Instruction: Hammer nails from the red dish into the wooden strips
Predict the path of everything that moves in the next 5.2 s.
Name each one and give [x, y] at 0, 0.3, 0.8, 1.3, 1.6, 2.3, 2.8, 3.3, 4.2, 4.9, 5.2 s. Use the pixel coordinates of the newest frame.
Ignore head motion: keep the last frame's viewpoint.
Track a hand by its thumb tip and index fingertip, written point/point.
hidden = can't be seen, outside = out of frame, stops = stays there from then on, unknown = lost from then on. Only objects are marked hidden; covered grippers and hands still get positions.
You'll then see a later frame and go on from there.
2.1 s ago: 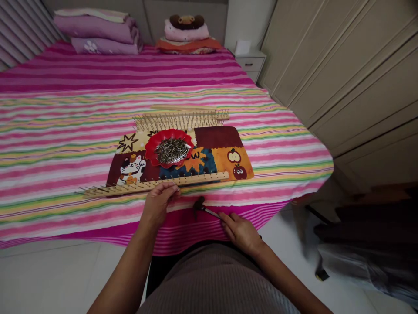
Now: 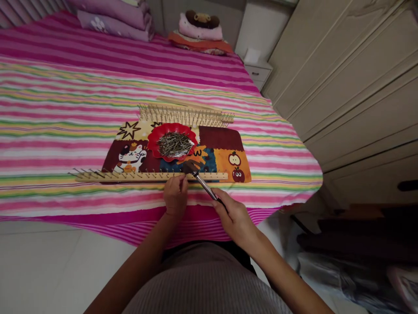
claw hammer: [206, 188] [208, 183] [219, 188] [212, 191] [207, 192] [218, 220] [217, 220] [218, 217] stops
wooden strip studded with nails: [153, 177] [152, 177] [152, 177] [152, 177] [153, 177] [161, 177] [155, 175] [141, 171] stops
left hand: [184, 178]/[186, 179] [185, 179]/[187, 179] [186, 178]/[186, 179] [186, 177]/[187, 179] [185, 179]/[186, 180] [185, 178]/[185, 179] [176, 176]/[177, 180] [166, 177]/[165, 176] [173, 151]/[173, 154] [172, 151]/[173, 149] [176, 157]/[175, 157]
right hand: [215, 202]/[208, 189] [216, 202]/[209, 185] [225, 203]/[219, 191] [218, 203]/[212, 191] [214, 203]/[207, 191] [222, 230]/[217, 220] [221, 230]/[217, 221] [222, 227]/[216, 217] stops

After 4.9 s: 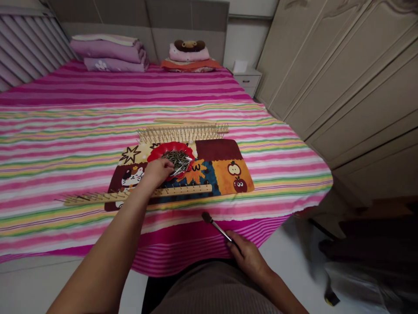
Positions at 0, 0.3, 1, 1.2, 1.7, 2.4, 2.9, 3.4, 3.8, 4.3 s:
claw hammer: [223, 233] [223, 232] [225, 234] [224, 235] [224, 235] [224, 237] [193, 206] [191, 209] [221, 222] [221, 230]
metal nail: hidden hidden [163, 177] [166, 190] [171, 190] [173, 191] [172, 191] [172, 192] [173, 191] hidden
left hand: [171, 170]/[173, 168] [176, 174]/[175, 174] [166, 177]/[160, 177] [166, 191]/[162, 190] [171, 190]/[170, 192] [174, 192]/[173, 193] [174, 194]/[175, 197] [174, 195]/[175, 198] [174, 194]/[175, 194] [174, 170]/[176, 170]
right hand: [229, 242]/[222, 231] [229, 241]/[222, 231] [229, 243]/[222, 232] [229, 242]/[223, 231] [230, 243]/[223, 232] [230, 247]/[221, 237] [201, 217]/[191, 205] [199, 221]/[191, 208] [228, 234]/[220, 221] [227, 238]/[219, 227]

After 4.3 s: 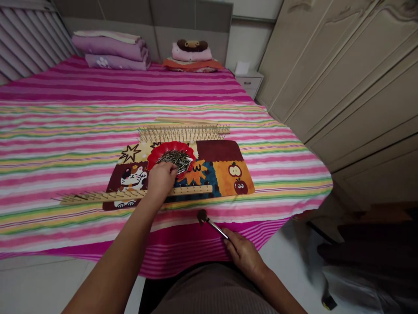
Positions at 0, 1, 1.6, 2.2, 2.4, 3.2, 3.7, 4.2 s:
metal nail: hidden [170, 165] [165, 189] [176, 196] [175, 193] stops
left hand: [174, 170]/[176, 170] [172, 166]/[169, 162] [167, 192]/[163, 187] [177, 194]/[170, 193] [177, 193]/[172, 193] [179, 191]/[178, 192] stops

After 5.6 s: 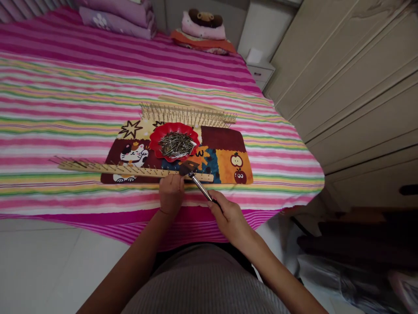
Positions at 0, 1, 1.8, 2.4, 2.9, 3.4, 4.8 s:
claw hammer: [204, 192] [219, 217] stops
left hand: [183, 177]/[182, 182] [178, 177]/[179, 176] [171, 154]/[171, 157] [183, 174]/[180, 174] [188, 177]/[187, 175] [187, 177]/[186, 175] [183, 175]/[180, 173]
right hand: [211, 202]/[205, 192] [224, 223]/[218, 214] [222, 222]/[216, 212] stops

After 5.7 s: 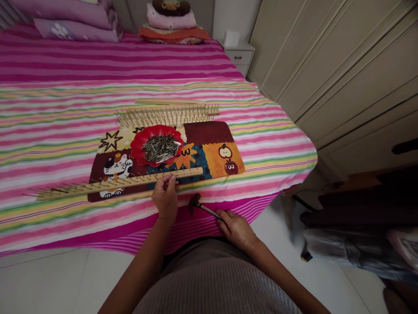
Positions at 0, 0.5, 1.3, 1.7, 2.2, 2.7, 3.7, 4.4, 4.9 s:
claw hammer: [214, 214] [215, 215] [199, 178] [213, 185] [215, 210] [214, 210] [216, 211] [219, 212] [223, 207]
left hand: [173, 176]/[172, 177] [175, 175]/[174, 176] [176, 176]/[180, 176] [176, 178]/[179, 176] [160, 158]/[162, 158] [166, 158]/[166, 158] [180, 178]/[176, 178] [180, 177]/[177, 177] [183, 176]/[181, 176]
right hand: [220, 220]/[215, 210] [222, 223]/[214, 215] [206, 194]/[199, 181] [222, 200]/[215, 191] [221, 216]/[214, 208] [221, 216]/[215, 208] [222, 218]/[217, 210] [224, 218]/[218, 212] [230, 216]/[221, 209]

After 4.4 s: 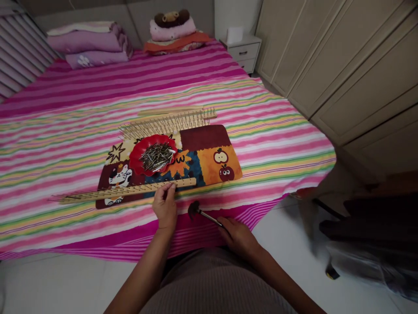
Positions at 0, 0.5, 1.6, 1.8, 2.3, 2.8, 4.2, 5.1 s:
claw hammer: [214, 221] [214, 217] [208, 208] [217, 216] [216, 219] stops
left hand: [172, 185]/[171, 185] [175, 184]/[174, 184] [176, 186]/[177, 185] [165, 190]/[166, 188] [160, 168]/[160, 167] [153, 161]/[153, 163] [145, 161]/[145, 158] [153, 173]/[154, 173]
right hand: [219, 227]/[213, 220] [220, 227]/[212, 218] [215, 220]/[209, 208] [222, 224]/[216, 217] stops

